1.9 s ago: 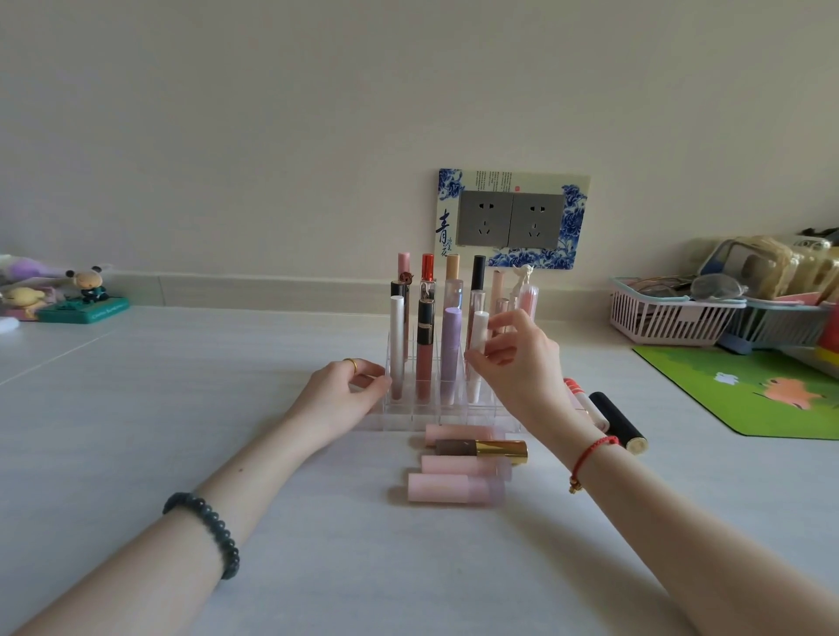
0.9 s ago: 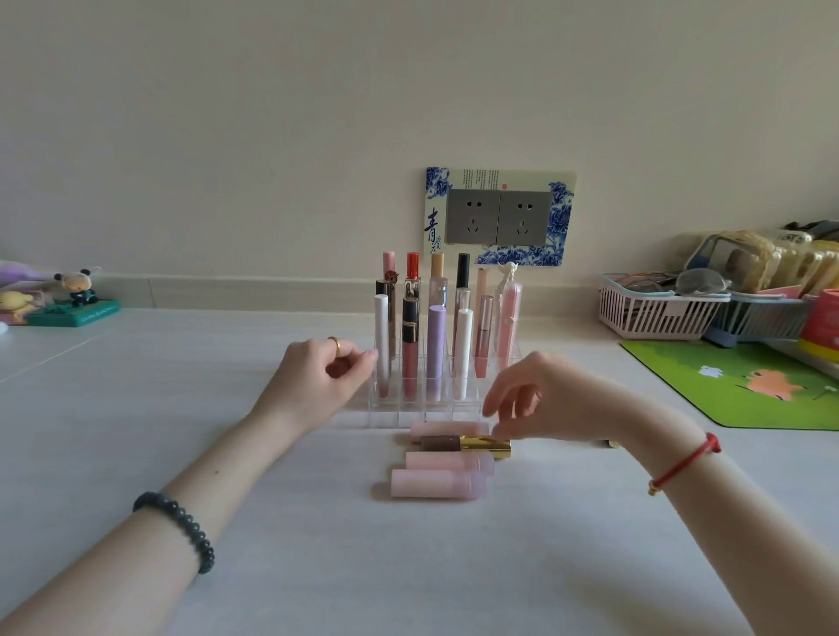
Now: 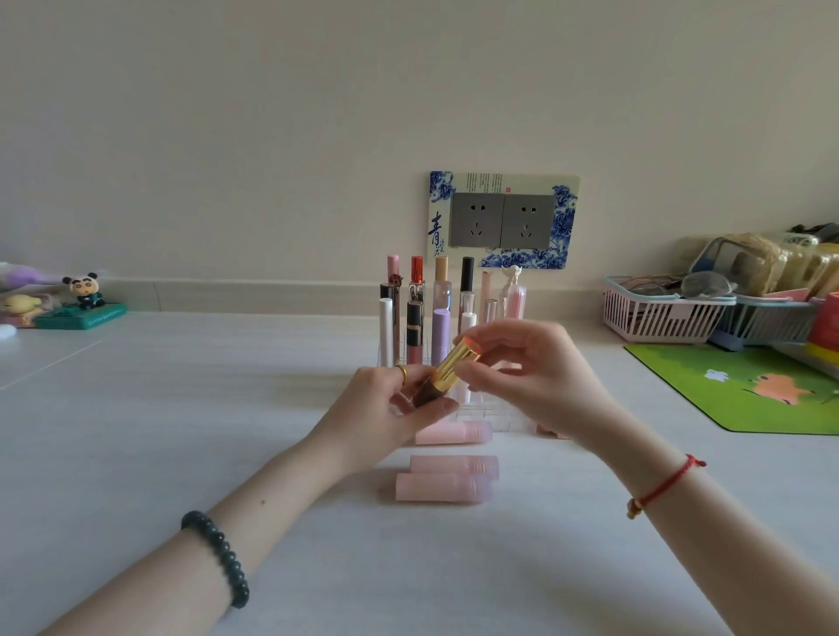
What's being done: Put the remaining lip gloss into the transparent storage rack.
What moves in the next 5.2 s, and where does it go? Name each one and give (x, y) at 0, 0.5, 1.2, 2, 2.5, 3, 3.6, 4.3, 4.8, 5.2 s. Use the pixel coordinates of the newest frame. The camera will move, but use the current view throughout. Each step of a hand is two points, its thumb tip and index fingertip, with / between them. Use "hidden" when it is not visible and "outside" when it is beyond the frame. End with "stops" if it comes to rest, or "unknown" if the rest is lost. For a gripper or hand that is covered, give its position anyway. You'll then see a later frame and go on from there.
gold-capped lip gloss: (446, 372) (392, 351) (386, 383) stops
slim pink frosted lip gloss: (454, 433) (454, 433) (454, 433) (454, 433) (446, 433) (458, 428) (529, 323) (499, 349) (489, 371) (490, 371)
left hand: (459, 401)/(462, 395) (394, 368)/(395, 347) (398, 387)/(398, 377) (398, 362)/(383, 369) (441, 427)/(438, 415) (444, 435)/(449, 416) (339, 318)/(355, 330) (362, 357)/(380, 361) stops
right hand: (454, 374)/(452, 351) (389, 347)/(383, 329) (392, 368)/(389, 357) (452, 385)/(442, 372) (457, 431)/(457, 412) (470, 429)/(467, 418) (538, 318)/(551, 291) (501, 331)/(503, 310) (488, 349)/(486, 337) (486, 350)/(486, 334)

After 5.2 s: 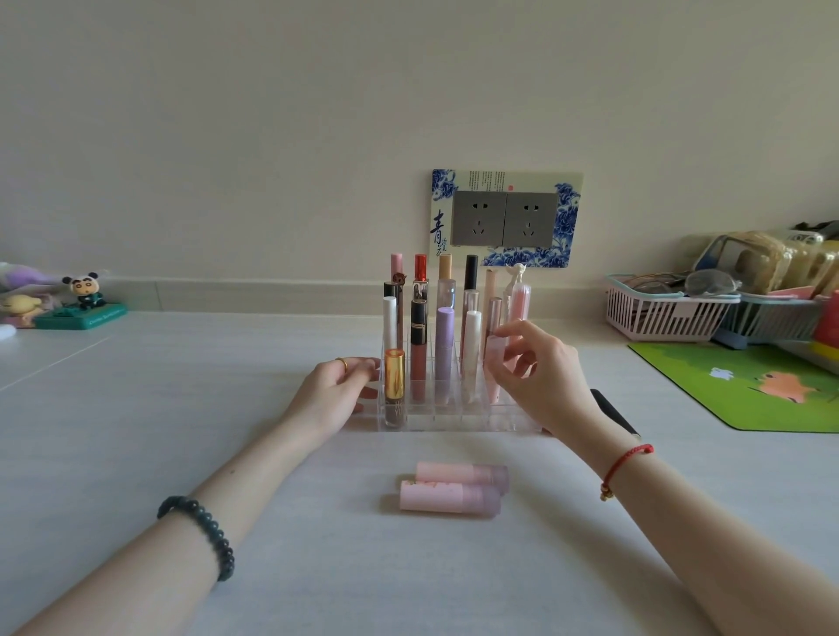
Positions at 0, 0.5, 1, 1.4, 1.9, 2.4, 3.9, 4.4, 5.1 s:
coral lip gloss with rounded cap: (544, 408) (544, 408) (544, 408) (548, 408) (551, 387) (559, 306) (523, 360) stops
black lipstick tube: (612, 413) (612, 413) (612, 413) (612, 413) (612, 413) (612, 413) (612, 413) (612, 413) (628, 307)
right hand: (491, 349)/(491, 332) (573, 298)/(571, 285) (538, 364)/(538, 369) (529, 372)/(553, 370) (540, 348)/(564, 366) (564, 278)/(568, 266) (516, 334)/(528, 324) (608, 384)/(619, 377) (613, 298)/(623, 267)

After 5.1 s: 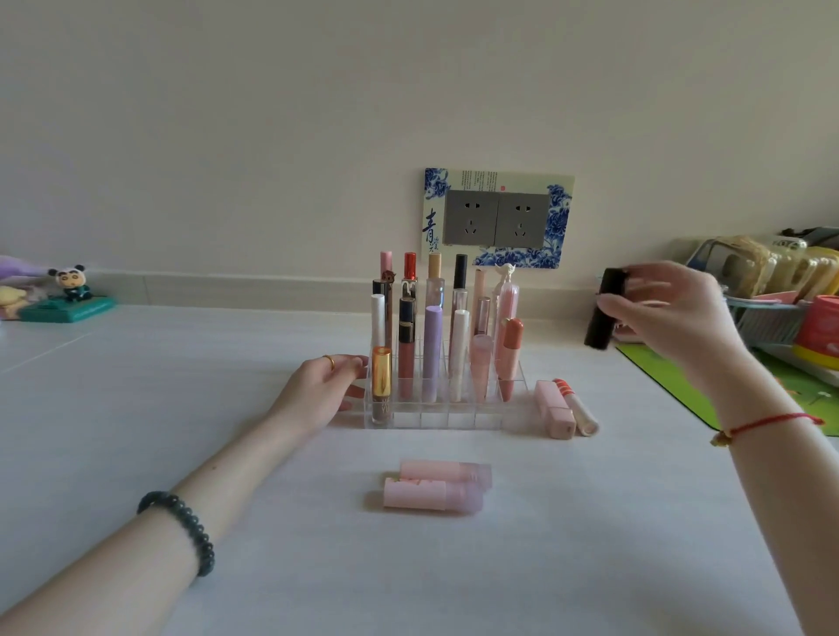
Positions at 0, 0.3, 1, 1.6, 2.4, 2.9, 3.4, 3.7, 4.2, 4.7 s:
pink lip gloss with frosted lilac end: (433, 496) (433, 496) (433, 496) (433, 496) (433, 496) (439, 497) (437, 479) (446, 464) (429, 356) (438, 364)
black lipstick tube: (606, 308) (457, 314) (405, 376) (400, 386) (404, 373) stops
left hand: (357, 354)/(375, 362) (357, 355)/(373, 362) (357, 355)/(373, 360) (359, 353)/(372, 357) (485, 480)/(476, 457) (467, 522)/(460, 489) (459, 504)/(462, 471) (462, 476)/(460, 457) (437, 347)/(434, 334) (424, 377)/(440, 336)
right hand: (598, 300)/(609, 269) (459, 320)/(469, 278) (401, 371)/(411, 336) (396, 376)/(409, 343) (478, 439)/(470, 427) (460, 478)/(456, 471) (455, 472)/(466, 472) (462, 465)/(475, 465) (435, 370)/(437, 347) (444, 363)/(445, 346)

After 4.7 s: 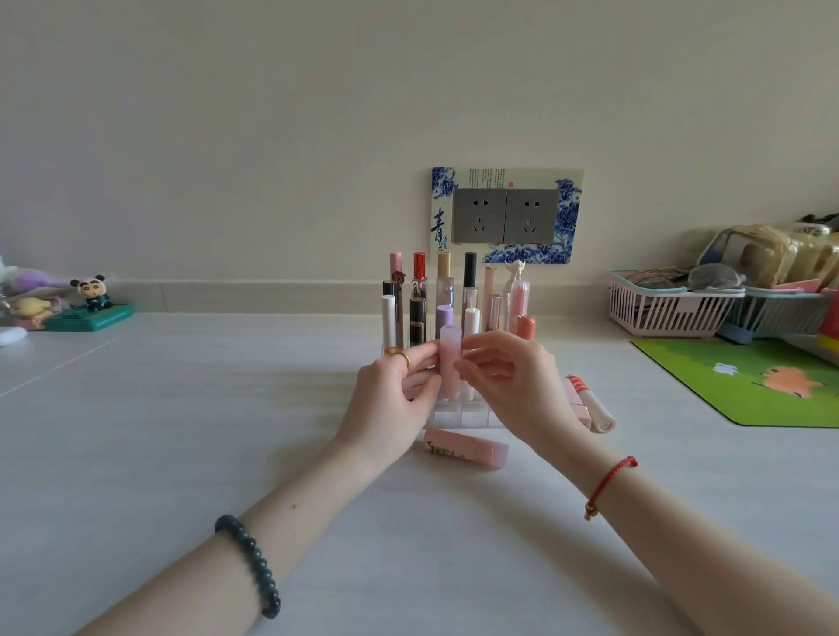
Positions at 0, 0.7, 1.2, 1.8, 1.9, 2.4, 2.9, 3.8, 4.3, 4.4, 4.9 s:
pink lip gloss with cartoon print: (465, 447) (465, 447) (465, 447) (465, 449) (466, 447) (474, 342) (481, 362) (472, 386) stops
pink lip gloss with frosted lilac end: (450, 363) (449, 388) stops
square pink lipstick: (578, 405) (578, 405) (578, 405) (578, 405) (578, 405) (578, 405) (578, 405) (578, 405) (578, 405) (578, 405) (559, 400)
left hand: (437, 377)/(451, 336) (437, 387)/(448, 350) (432, 360)/(441, 345) (455, 448)/(471, 422) (456, 446)/(474, 426) (456, 363)/(459, 347) (350, 327)/(365, 324) (375, 345)/(387, 363) (385, 360)/(390, 371) (388, 354)/(389, 370) (383, 363)/(391, 374)
right hand: (456, 362)/(457, 345) (456, 376)/(455, 360) (467, 360)/(463, 347) (467, 456)/(473, 439) (475, 446)/(472, 438) (464, 353)/(462, 342) (473, 357)/(485, 328) (465, 376)/(471, 351) (562, 315)/(555, 304) (578, 331)/(576, 330) (560, 391)/(591, 407)

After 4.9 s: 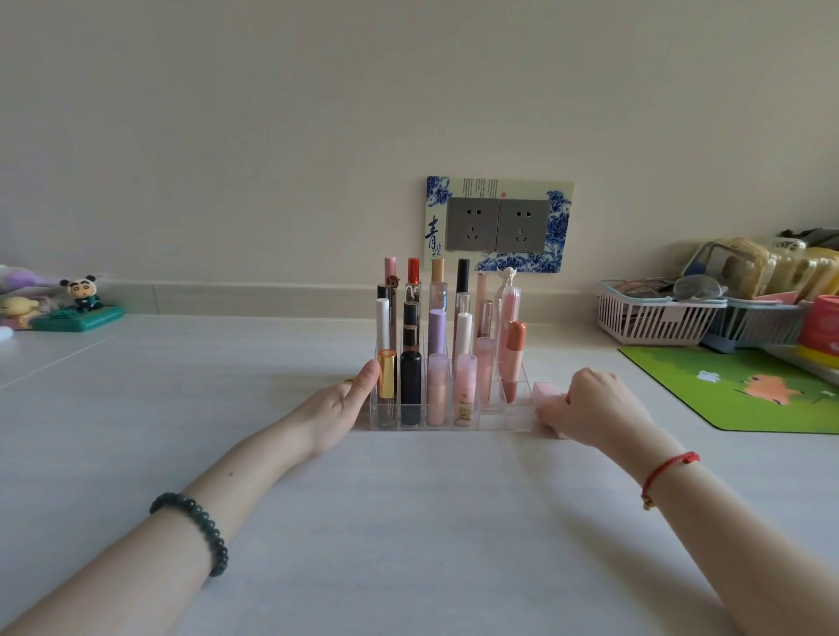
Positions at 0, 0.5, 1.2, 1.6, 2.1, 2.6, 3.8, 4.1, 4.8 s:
square pink lipstick: (548, 400) (582, 337) (522, 351) (498, 364) (493, 378) (491, 391) stops
white lip gloss with orange stripes: (577, 404) (577, 404) (577, 404) (577, 404) (577, 404) (577, 404) (621, 352) (560, 320) (528, 365)
left hand: (377, 363)/(383, 377) (380, 357)/(382, 403) (379, 366)/(380, 376) (378, 361)/(381, 377) (375, 365)/(384, 382) (376, 363)/(385, 383) (379, 366)/(382, 383) (379, 366)/(380, 376) (380, 372)/(379, 376)
right hand: (549, 396)/(579, 411) (569, 336)/(585, 345) (522, 348)/(519, 334) (491, 352)/(506, 332) (481, 356)/(505, 341) (474, 363)/(499, 357) (611, 324)/(625, 312) (556, 315)/(576, 276) (518, 353)/(543, 329)

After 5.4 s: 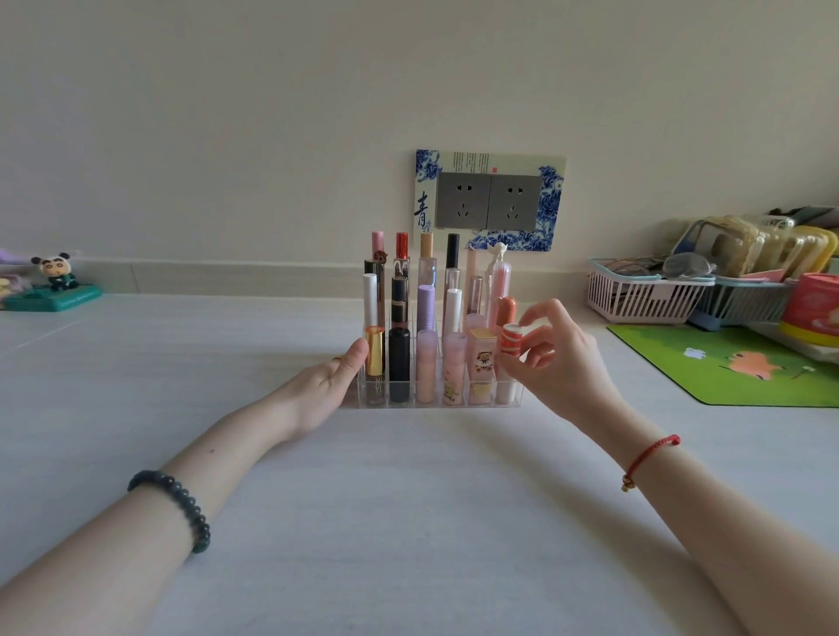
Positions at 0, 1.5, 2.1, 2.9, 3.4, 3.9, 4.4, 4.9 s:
left hand: (365, 345)/(367, 348) (390, 376)/(386, 365) (383, 376)/(386, 357) (382, 377)/(383, 358) (383, 375)/(381, 358) (385, 378)/(380, 362) (382, 377)/(384, 360) (377, 348)/(357, 335)
right hand: (495, 358)/(518, 326) (535, 288)/(532, 284) (509, 312)/(509, 305) (506, 321)/(501, 306) (507, 324)/(503, 308) (510, 293)/(507, 294) (515, 264)/(525, 260) (454, 353)/(450, 323)

